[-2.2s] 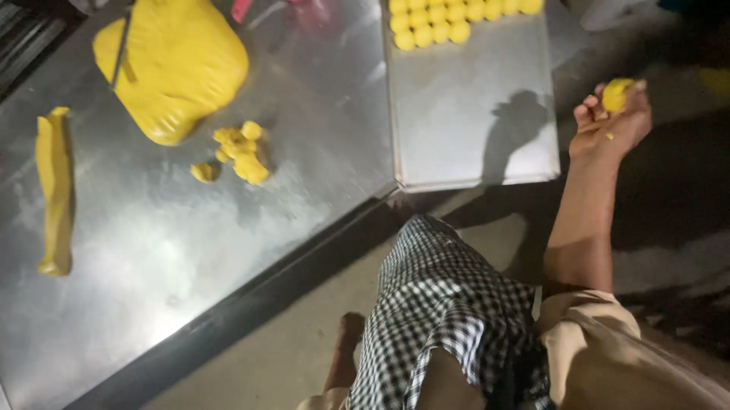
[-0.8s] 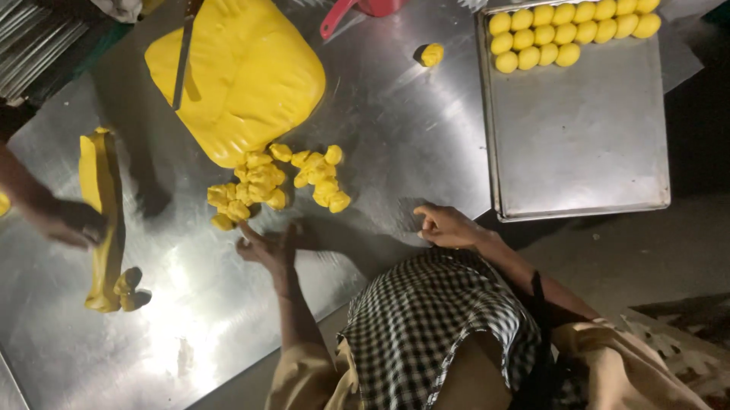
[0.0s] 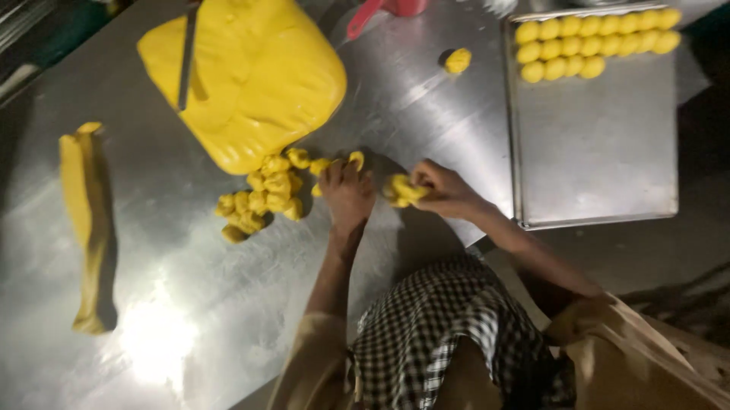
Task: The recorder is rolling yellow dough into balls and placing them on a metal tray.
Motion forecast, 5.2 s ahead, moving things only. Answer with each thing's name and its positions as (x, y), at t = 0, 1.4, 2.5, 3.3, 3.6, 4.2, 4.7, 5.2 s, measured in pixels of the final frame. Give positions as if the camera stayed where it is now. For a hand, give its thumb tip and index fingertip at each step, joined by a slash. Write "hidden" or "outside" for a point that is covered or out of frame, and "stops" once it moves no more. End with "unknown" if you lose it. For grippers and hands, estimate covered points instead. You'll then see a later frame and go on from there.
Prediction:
yellow dough ball: (405, 190) (458, 198) (486, 194) hidden hidden hidden hidden hidden
left hand: (367, 172)/(361, 159) (417, 220)/(410, 208) (345, 290)/(333, 294) (356, 223)/(351, 218) (388, 222)/(375, 214) (357, 213)/(348, 211) (382, 248)/(377, 245) (342, 207)/(332, 204)
right hand: (415, 202)/(414, 184) (465, 202)/(456, 188) (481, 195)/(483, 183) (422, 183)/(429, 170) (409, 185)/(415, 176) (432, 149)/(436, 143) (417, 208)/(413, 204) (425, 146)/(425, 140)

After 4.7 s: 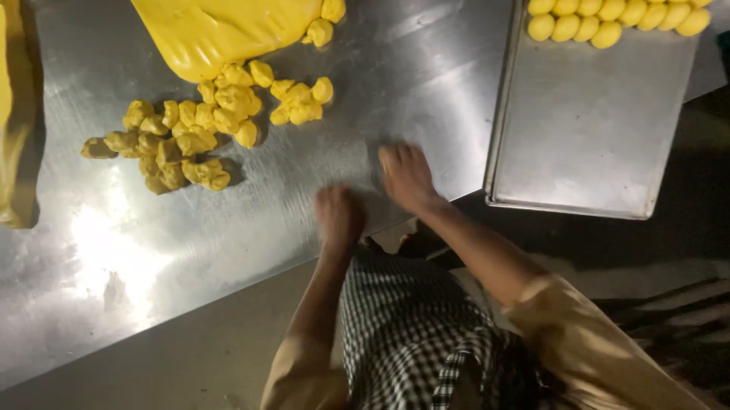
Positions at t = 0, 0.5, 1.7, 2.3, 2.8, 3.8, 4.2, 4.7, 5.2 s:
yellow dough ball: hidden hidden hidden hidden hidden (424, 147) (405, 81) (413, 131) (394, 137)
left hand: (346, 197)/(342, 193) (310, 144)/(301, 137) (348, 183)/(340, 176) (317, 152)/(304, 149) (319, 218)/(310, 215) (309, 204)/(297, 197) (329, 137)/(321, 136) (312, 185)/(302, 174) (340, 164)/(331, 148)
right hand: (391, 159)/(387, 153) (413, 92)/(415, 83) (385, 139)/(384, 131) (402, 93)/(405, 85) (408, 177)/(407, 169) (415, 152)/(415, 144) (394, 100)/(400, 88) (408, 142)/(410, 132) (384, 141)/(379, 125)

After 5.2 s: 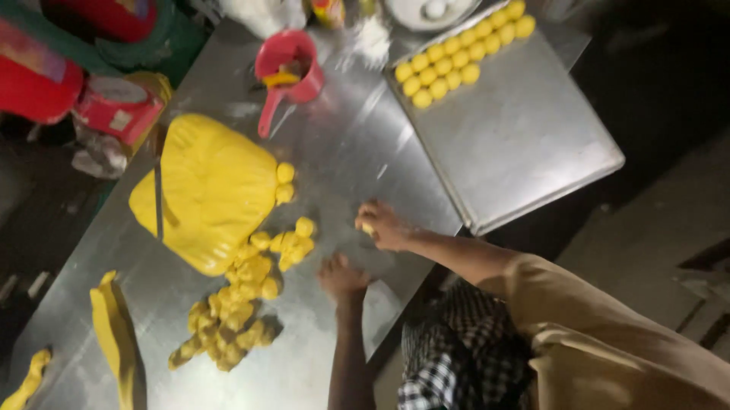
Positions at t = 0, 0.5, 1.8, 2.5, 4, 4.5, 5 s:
yellow dough ball: (284, 194) (284, 194) (284, 194) (285, 189) hidden (355, 194) (354, 201)
yellow dough ball: (367, 227) (527, 176) (511, 53) (512, 64) stops
yellow dough ball: hidden (490, 99) (499, 70) stops
left hand: (353, 265)/(340, 257) (492, 110)/(488, 83) (407, 289)/(401, 289) (316, 193)/(288, 177) (376, 312)/(364, 313) (331, 268)/(322, 270) (373, 339)/(363, 338)
right hand: (372, 230)/(361, 221) (523, 187)/(517, 169) (510, 62)/(515, 45) (472, 183)/(461, 171) (408, 246)/(399, 239) (359, 201)/(356, 190) (425, 253)/(415, 245)

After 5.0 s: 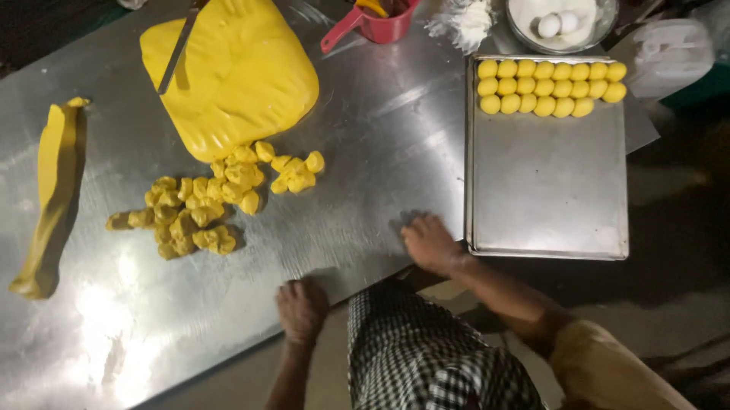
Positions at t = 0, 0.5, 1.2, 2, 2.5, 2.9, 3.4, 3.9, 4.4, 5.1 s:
yellow dough ball: (372, 153) (367, 158) (390, 170) (396, 180) hidden hidden hidden (386, 153) (378, 181) (366, 223)
left hand: (319, 289)/(310, 283) (307, 218)/(301, 215) (300, 229)/(291, 223) (298, 238)/(289, 231) (323, 272)/(315, 267) (294, 234)/(283, 229) (310, 279)/(303, 274) (304, 218)/(297, 215) (301, 266)/(293, 254) (319, 264)/(314, 258)
right hand: (409, 236)/(403, 225) (368, 157)/(372, 153) (392, 175)/(393, 168) (396, 189)/(397, 180) (366, 237)/(367, 233) (391, 177)/(392, 174) (381, 250)/(378, 240) (388, 156)/(391, 153) (399, 211)/(400, 207) (368, 220)/(368, 216)

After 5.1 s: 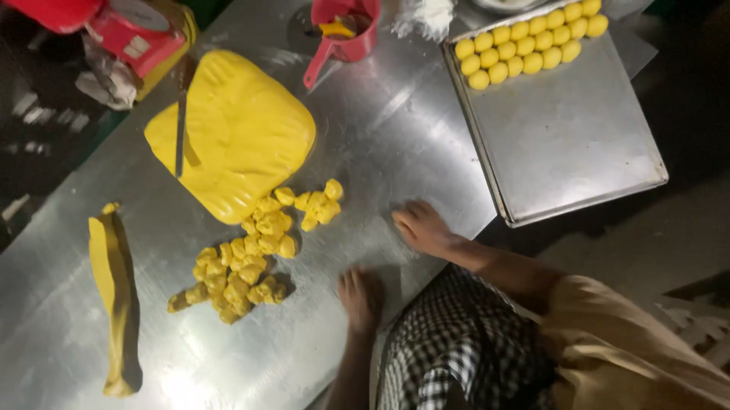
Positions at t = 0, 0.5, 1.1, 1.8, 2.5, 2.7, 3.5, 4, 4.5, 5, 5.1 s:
yellow dough ball: hidden hidden (369, 283) (600, 41) (594, 44) stops
yellow dough ball: (400, 221) (403, 170) (536, 125) (637, 64) (611, 36) (597, 45) (613, 40) stops
yellow dough piece: hidden hidden hidden hidden hidden hidden (326, 198) (399, 181) (463, 221) (416, 163) (410, 187)
yellow dough piece: hidden hidden hidden hidden hidden hidden (305, 200) (383, 192) hidden hidden hidden
left hand: (368, 274)/(361, 269) (333, 242)/(328, 241) (378, 283)/(364, 274) (598, 50)/(603, 27) (509, 138)/(500, 118) (458, 192)/(446, 182) (325, 201)/(310, 188) (376, 194)/(375, 155) (368, 287)/(358, 278) (374, 224)/(361, 226) (383, 237)/(374, 236)
right hand: (400, 218)/(398, 215) (399, 178)/(403, 165) (530, 133)/(534, 117) (627, 83)/(638, 61) (597, 52)/(611, 29) (610, 39)/(605, 34) (530, 194)/(526, 183) (448, 213)/(429, 187) (458, 220)/(459, 208) (413, 180)/(419, 163) (414, 193)/(416, 178)

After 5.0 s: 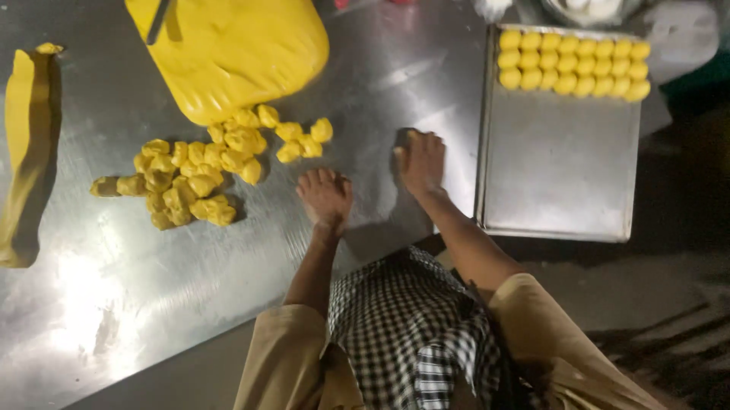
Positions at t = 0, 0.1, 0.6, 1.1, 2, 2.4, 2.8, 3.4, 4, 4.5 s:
yellow dough piece: (408, 137) (393, 158) (411, 145) hidden hidden (402, 146) (366, 183) (396, 125) (414, 159) (378, 170)
left hand: (343, 182)/(329, 179) (348, 197)/(340, 193) (306, 208)/(296, 198) (340, 231)/(333, 225) (349, 230)/(346, 228) (313, 194)/(298, 184) (337, 216)/(332, 212) (314, 175)/(307, 172) (304, 220)/(298, 209) (343, 207)/(340, 203)
right hand: (399, 152)/(411, 138) (395, 166)/(403, 151) (409, 155)/(408, 143) (389, 212)/(382, 203) (386, 214)/(381, 201) (400, 147)/(402, 140) (368, 184)/(368, 172) (398, 124)/(402, 119) (410, 169)/(410, 159) (379, 175)/(381, 168)

